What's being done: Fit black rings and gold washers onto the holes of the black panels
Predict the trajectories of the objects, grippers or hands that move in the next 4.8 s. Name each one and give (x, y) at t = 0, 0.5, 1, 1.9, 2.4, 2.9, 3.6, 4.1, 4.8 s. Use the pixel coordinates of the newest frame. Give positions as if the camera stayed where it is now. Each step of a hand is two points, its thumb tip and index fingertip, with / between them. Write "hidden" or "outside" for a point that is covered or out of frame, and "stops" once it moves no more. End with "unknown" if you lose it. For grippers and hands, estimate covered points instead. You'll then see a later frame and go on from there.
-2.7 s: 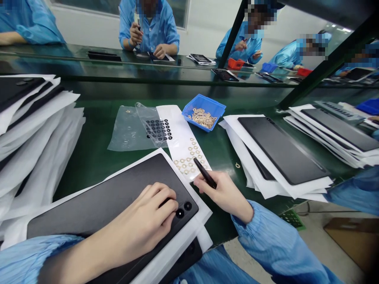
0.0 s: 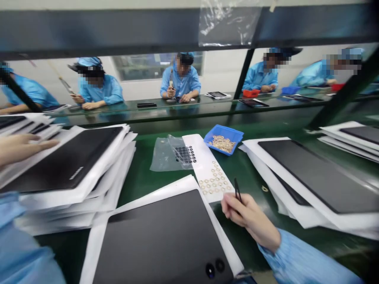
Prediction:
black tweezers: (238, 193) (249, 184) (242, 161) (242, 208) (251, 239) (250, 240) (250, 240) (252, 245) (259, 253)
white backing sheet with gold washers: (207, 167) (213, 168) (218, 175) (212, 173) stops
gold washer: hidden hidden hidden (218, 234) (221, 263) stops
right hand: (224, 192)/(226, 212) (235, 174)/(234, 195) (231, 155)/(234, 161) (232, 201)/(232, 212) (237, 233)/(237, 248) (236, 235)/(237, 249) (234, 236)/(237, 250) (235, 241)/(235, 252) (243, 251)/(239, 257)

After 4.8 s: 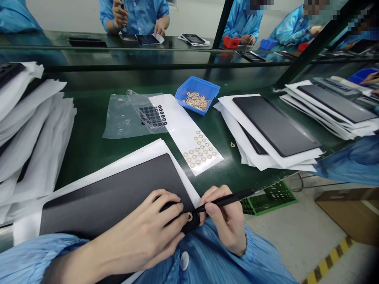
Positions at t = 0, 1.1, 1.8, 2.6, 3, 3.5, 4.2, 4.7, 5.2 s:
black tweezers: (224, 201) (228, 210) (229, 218) (231, 215) (230, 210) (230, 211) (222, 189) (216, 194) (227, 123)
black tablet back panel: (118, 213) (115, 215) (115, 216) (112, 217) (113, 216) (114, 216) (109, 219) (102, 229) (96, 237)
gold washer: (189, 217) (188, 218) (189, 217) (188, 218) (188, 218) (188, 218) (188, 219) (187, 219) (192, 145)
left hand: (183, 231)/(193, 220) (181, 230)/(195, 219) (183, 228)/(194, 219) (181, 227)/(189, 223) (182, 226)/(189, 222) (182, 226)/(190, 222) (178, 224)/(189, 223) (178, 225)/(187, 226) (178, 228)/(186, 227)
right hand: (210, 202)/(207, 208) (208, 213)/(207, 212) (206, 217)/(203, 218) (207, 214)/(206, 219) (212, 212)/(209, 213) (211, 214)/(208, 213) (208, 188)/(206, 195) (199, 199)/(202, 205) (213, 119)/(216, 126)

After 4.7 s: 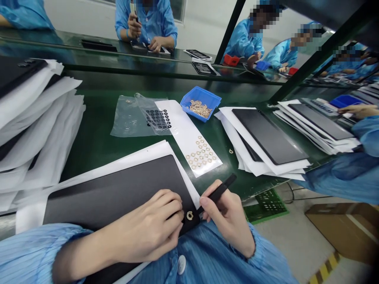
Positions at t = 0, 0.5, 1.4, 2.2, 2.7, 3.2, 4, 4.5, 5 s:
black tweezers: (217, 193) (231, 129) (151, 114) (146, 118) (146, 119) (145, 122) (189, 163) (197, 197) (194, 200)
black tablet back panel: (120, 213) (115, 220) (109, 222) (109, 222) (109, 222) (109, 222) (109, 222) (120, 231) (118, 233)
clear plastic sheet with black rings: (141, 117) (141, 117) (138, 117) (130, 109) (136, 108) (138, 110) (133, 120) stops
gold washer: (189, 215) (200, 145) hidden hidden hidden hidden hidden hidden hidden
small black ring: hidden hidden hidden hidden hidden hidden (167, 138) (178, 185) (175, 191)
left hand: (181, 221)/(188, 222) (181, 223)/(188, 224) (124, 120)/(120, 115) (143, 120)/(145, 123) (144, 124)/(145, 126) (146, 125)/(146, 127) (156, 167)/(141, 174) (172, 184)/(163, 192) (174, 184)/(164, 192)
right hand: (201, 197)/(203, 203) (219, 125)/(221, 131) (145, 122)/(150, 122) (147, 124)/(146, 124) (143, 124)/(145, 130) (139, 122)/(144, 126) (186, 184)/(188, 187) (196, 213)/(198, 218) (196, 213)/(204, 216)

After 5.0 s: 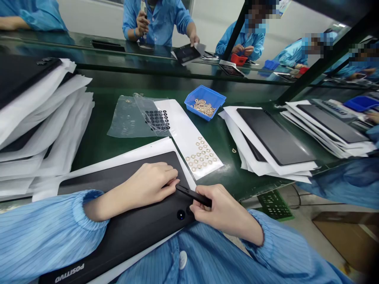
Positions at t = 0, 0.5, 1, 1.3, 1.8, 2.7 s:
black tweezers: (194, 196) (226, 195) (221, 201) (221, 201) (222, 199) (157, 111)
black tablet back panel: (121, 217) (131, 200) (131, 193) (130, 193) (130, 194) (124, 208)
small black ring: (176, 186) (182, 196) (189, 207) (189, 207) (190, 207) (189, 211)
left hand: (175, 179)/(166, 187) (175, 210)/(186, 208) (176, 218)/(190, 216) (177, 217)/(190, 217) (176, 217)/(189, 216) (176, 214)/(178, 215)
right hand: (196, 208)/(204, 211) (216, 183)/(209, 205) (208, 195)/(207, 203) (205, 196)/(205, 203) (203, 196)/(203, 205) (143, 118)/(151, 122)

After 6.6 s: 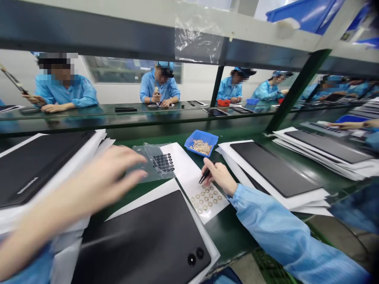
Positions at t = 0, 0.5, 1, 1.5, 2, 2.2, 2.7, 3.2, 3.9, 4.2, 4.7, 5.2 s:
black tweezers: (205, 174) (218, 164) (219, 170) (224, 225) (224, 227) (224, 227) (224, 226) (228, 231) (229, 236) (231, 235) (213, 133) (182, 138)
black tablet back panel: (142, 245) (142, 245) (142, 245) (149, 238) (147, 239) (147, 238) (148, 236) (149, 235) (151, 237) (150, 237) (135, 248) (138, 242)
gold washer: hidden hidden (200, 183) (201, 249) (199, 250) (199, 250) (199, 249) (201, 249) (199, 249) (204, 259) hidden hidden
left hand: (139, 176)/(142, 165) (198, 191)/(202, 181) (199, 191)/(203, 184) (182, 248)/(193, 248) (185, 267)/(196, 266) (185, 266)/(197, 264) (186, 267)/(196, 266) (187, 266)/(203, 256) (189, 253)/(198, 251) (187, 247)/(193, 248) (184, 250)/(191, 252) (153, 182)/(155, 176)
right hand: (202, 157)/(202, 173) (207, 162)/(213, 166) (211, 169)/(214, 174) (217, 222)/(216, 233) (215, 224)/(215, 234) (215, 224)/(215, 234) (213, 224)/(215, 233) (219, 230)/(217, 235) (218, 235)/(217, 241) (226, 230)/(225, 237) (207, 131)/(209, 132) (174, 147)/(176, 147)

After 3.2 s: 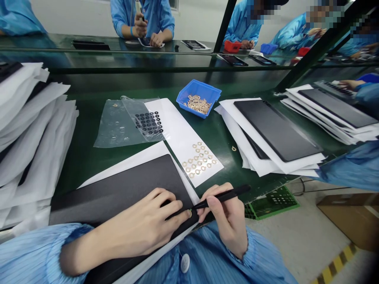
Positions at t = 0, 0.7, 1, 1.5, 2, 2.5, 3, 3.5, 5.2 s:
black tweezers: (221, 197) (222, 202) (226, 204) (218, 80) (172, 88) (143, 125) (139, 120) (142, 121) (148, 114)
black tablet back panel: (123, 213) (122, 219) (120, 220) (99, 234) (102, 227) stops
clear plastic sheet with black rings: (129, 122) (129, 122) (129, 122) (129, 122) (125, 124) (130, 121) (119, 112) (110, 111) (123, 116)
gold washer: (189, 213) (188, 214) (193, 226) hidden hidden hidden hidden hidden hidden
left hand: (174, 227)/(191, 217) (176, 218)/(186, 214) (174, 213)/(182, 211) (172, 214)/(179, 214) (136, 146)/(138, 139) (108, 116)/(115, 125) (139, 130)/(141, 134) (134, 125)/(138, 131) (139, 134)/(140, 140)
right hand: (211, 196)/(208, 201) (209, 201)/(208, 207) (221, 199)/(219, 206) (209, 75)/(212, 79) (161, 102)/(164, 103) (144, 135)/(150, 135) (139, 130)/(144, 132) (136, 130)/(148, 133) (146, 126)/(149, 131)

